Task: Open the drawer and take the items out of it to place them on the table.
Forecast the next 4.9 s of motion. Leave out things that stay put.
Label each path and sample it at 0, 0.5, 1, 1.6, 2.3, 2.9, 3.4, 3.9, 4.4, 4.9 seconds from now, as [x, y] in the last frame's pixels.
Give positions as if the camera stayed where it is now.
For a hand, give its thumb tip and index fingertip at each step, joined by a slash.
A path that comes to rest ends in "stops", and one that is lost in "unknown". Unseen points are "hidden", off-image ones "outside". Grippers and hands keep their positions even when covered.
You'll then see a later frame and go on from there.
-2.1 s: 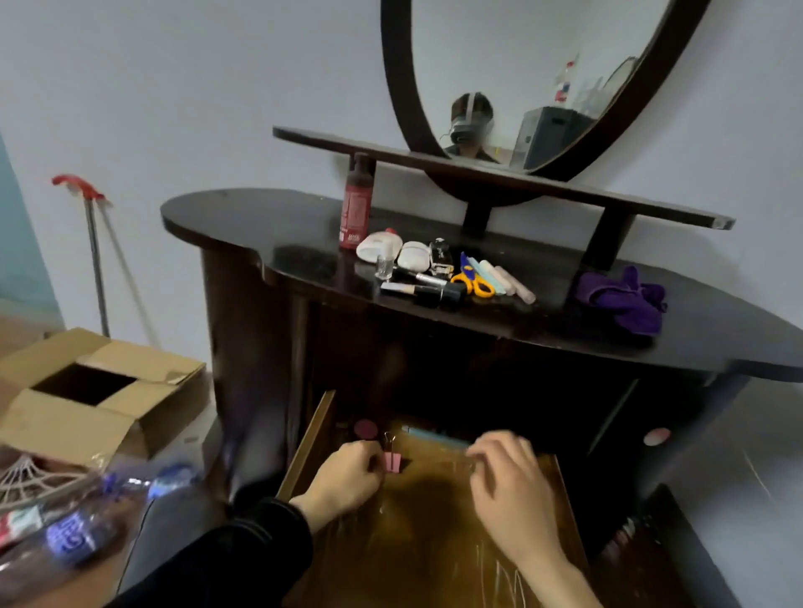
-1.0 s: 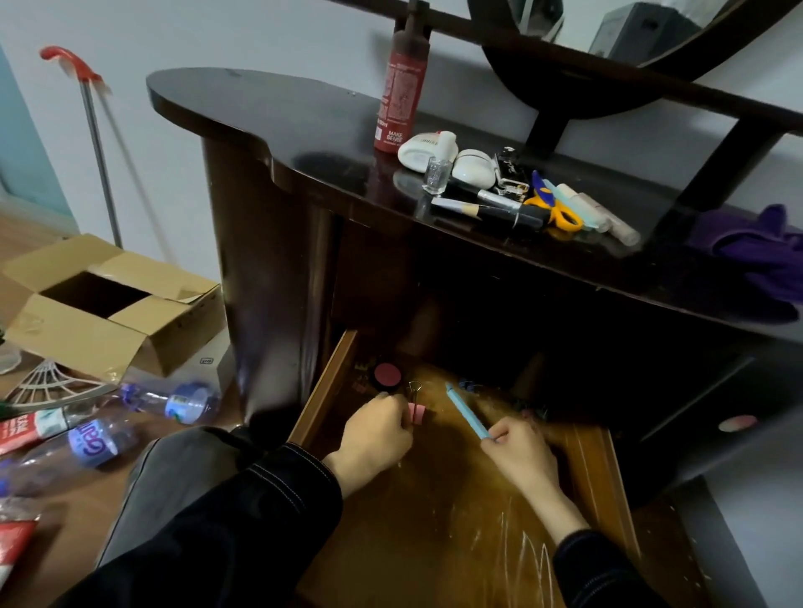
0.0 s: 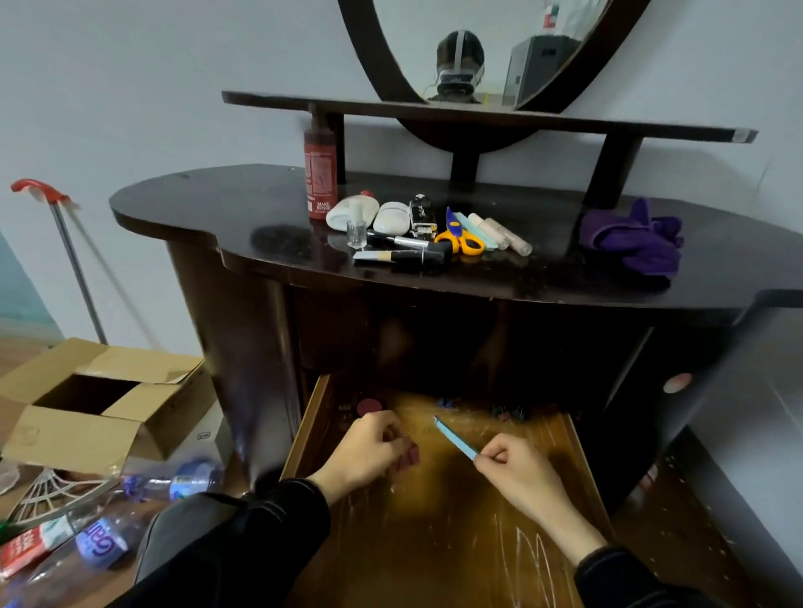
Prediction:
light blue pen: [459, 443] [560, 298] [559, 210] [521, 235] stops
large pink binder clip: [406, 456] [446, 290] [468, 229] [485, 223] [507, 255] [553, 235] stops
small teal binder clips: [509, 412] [509, 412] [509, 412] [509, 412] [509, 412] [509, 412] [509, 412] [509, 412] [492, 413] [504, 413]
left hand: [406, 438]/[402, 442] [409, 244]/[407, 267] [438, 192]/[437, 202] [456, 189]/[451, 207] [489, 218]/[481, 232] [483, 233]/[480, 245] [482, 260]/[480, 271] [427, 471]/[432, 484] [433, 479]/[434, 490] [422, 450]/[430, 466]
right hand: [473, 458]/[480, 462] [593, 302]/[582, 298] [572, 209]/[566, 210] [555, 202]/[546, 197] [508, 237]/[501, 223] [567, 229]/[565, 233] [575, 271]/[571, 247] [499, 465]/[498, 435] [493, 419]/[502, 410] [437, 460]/[438, 453]

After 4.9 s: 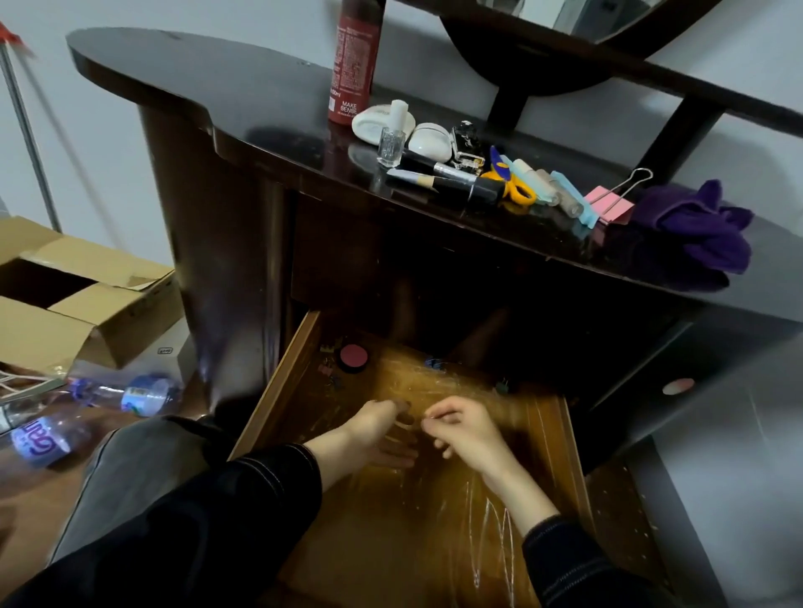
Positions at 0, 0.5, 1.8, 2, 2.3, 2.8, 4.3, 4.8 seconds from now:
small teal binder clips: [502, 387] [502, 387] [407, 425] [395, 426] [376, 420] [379, 420] hidden hidden
small blue binder clips: [435, 365] [435, 365] [435, 365] [435, 365] [435, 365] [430, 366] [335, 148] [333, 139]
left hand: [408, 410]/[413, 428] [394, 414]/[405, 419] [388, 402]/[402, 411] [392, 403]/[402, 414] [385, 405]/[391, 412] [385, 405]/[391, 409] [314, 80]/[294, 106] [300, 100]/[338, 91]
right hand: [422, 423]/[424, 416] [485, 390]/[489, 391] [438, 410]/[433, 403] [408, 412]/[405, 401] [443, 421]/[437, 409] [430, 371]/[431, 367] [324, 120]/[327, 122] [325, 121]/[328, 102]

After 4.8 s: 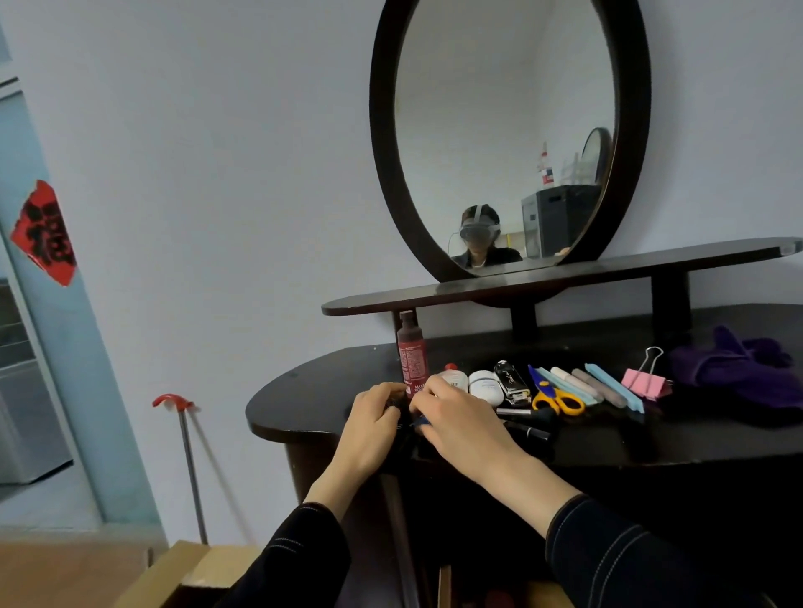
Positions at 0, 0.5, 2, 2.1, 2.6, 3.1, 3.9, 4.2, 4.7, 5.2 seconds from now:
left hand: [394, 408]/[414, 391] [381, 448]/[371, 408] outside outside outside outside/[488, 599] outside/[493, 603] outside outside outside
right hand: [415, 419]/[412, 405] [455, 423]/[441, 413] outside outside outside outside outside outside outside outside

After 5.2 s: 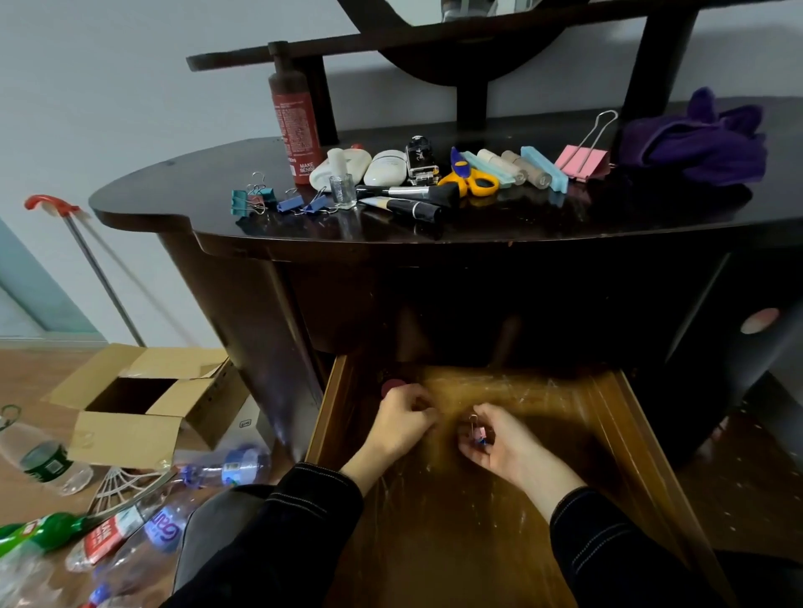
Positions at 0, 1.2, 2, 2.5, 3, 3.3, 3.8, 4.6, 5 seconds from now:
round black jar with pink lid: [393, 387] [393, 387] [393, 387] [393, 387] [393, 387] [393, 387] [393, 387] [390, 394] [402, 403]
small pink, yellow and blue binder clips: [479, 435] [483, 425] hidden hidden [278, 183] [279, 179] [270, 193] stops
left hand: [433, 416]/[435, 416] [399, 385]/[404, 385] [251, 253]/[261, 222] [246, 194]/[259, 181] [250, 186]/[266, 194] [252, 192]/[271, 196] [242, 198]/[245, 190] [334, 422]/[319, 384] [334, 425]/[321, 387]
right hand: [473, 409]/[461, 417] [473, 400]/[456, 412] [285, 178]/[306, 231] [251, 138]/[270, 152] [286, 186]/[276, 179] [288, 185]/[269, 167] [281, 135]/[269, 145] [393, 404]/[386, 368] [395, 414]/[395, 386]

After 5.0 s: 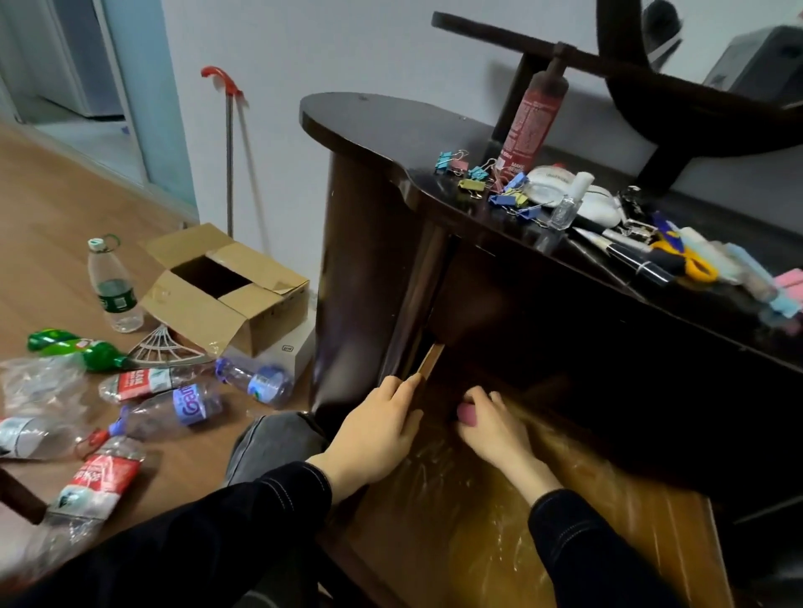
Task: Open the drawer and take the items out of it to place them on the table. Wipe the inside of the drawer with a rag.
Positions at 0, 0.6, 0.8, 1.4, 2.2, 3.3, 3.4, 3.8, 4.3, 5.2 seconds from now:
round black jar with pink lid: [468, 414] [726, 365] [769, 302] [750, 300] stops
purple rag: outside outside outside outside outside outside [727, 459] [563, 485] [541, 490] [512, 503]
left hand: [422, 407]/[420, 367] [571, 314]/[583, 308] [608, 327]/[629, 286] [604, 340]/[618, 288] outside/[775, 346] outside outside [594, 447]/[633, 479] [604, 486]/[596, 468] [495, 496]/[537, 473]
right hand: [458, 420]/[467, 394] [697, 388]/[693, 330] [731, 311]/[754, 272] [758, 303]/[773, 275] outside outside outside [624, 502]/[655, 482] [667, 507]/[649, 499] [514, 475]/[498, 478]

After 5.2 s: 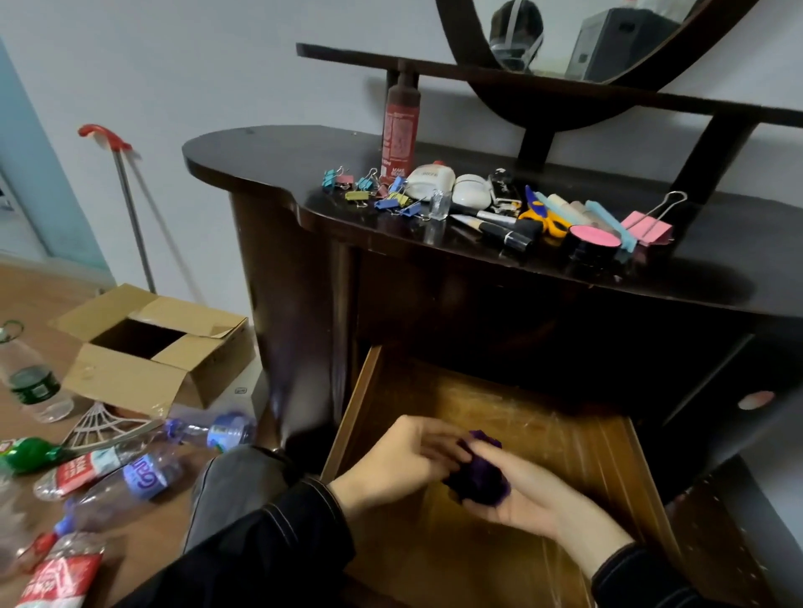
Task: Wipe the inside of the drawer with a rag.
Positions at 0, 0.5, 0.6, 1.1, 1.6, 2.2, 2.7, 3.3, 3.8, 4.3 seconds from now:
purple rag: [478, 474] [438, 419] [429, 390] hidden hidden hidden hidden hidden hidden hidden
left hand: [443, 469]/[474, 437] [379, 377]/[368, 370] [377, 377]/[368, 370] [375, 376]/[367, 368] [376, 377]/[365, 374] [377, 377]/[369, 374] [376, 377]/[371, 371] [377, 377]/[369, 372] [366, 367]/[367, 374] [365, 367]/[365, 376]
right hand: [457, 445]/[450, 454] [427, 426]/[429, 400] [419, 397]/[430, 380] [413, 378]/[406, 362] [416, 395]/[406, 376] [414, 379]/[408, 358] [400, 381]/[398, 369] [409, 382]/[403, 376] [406, 381]/[403, 376] [402, 404]/[392, 388]

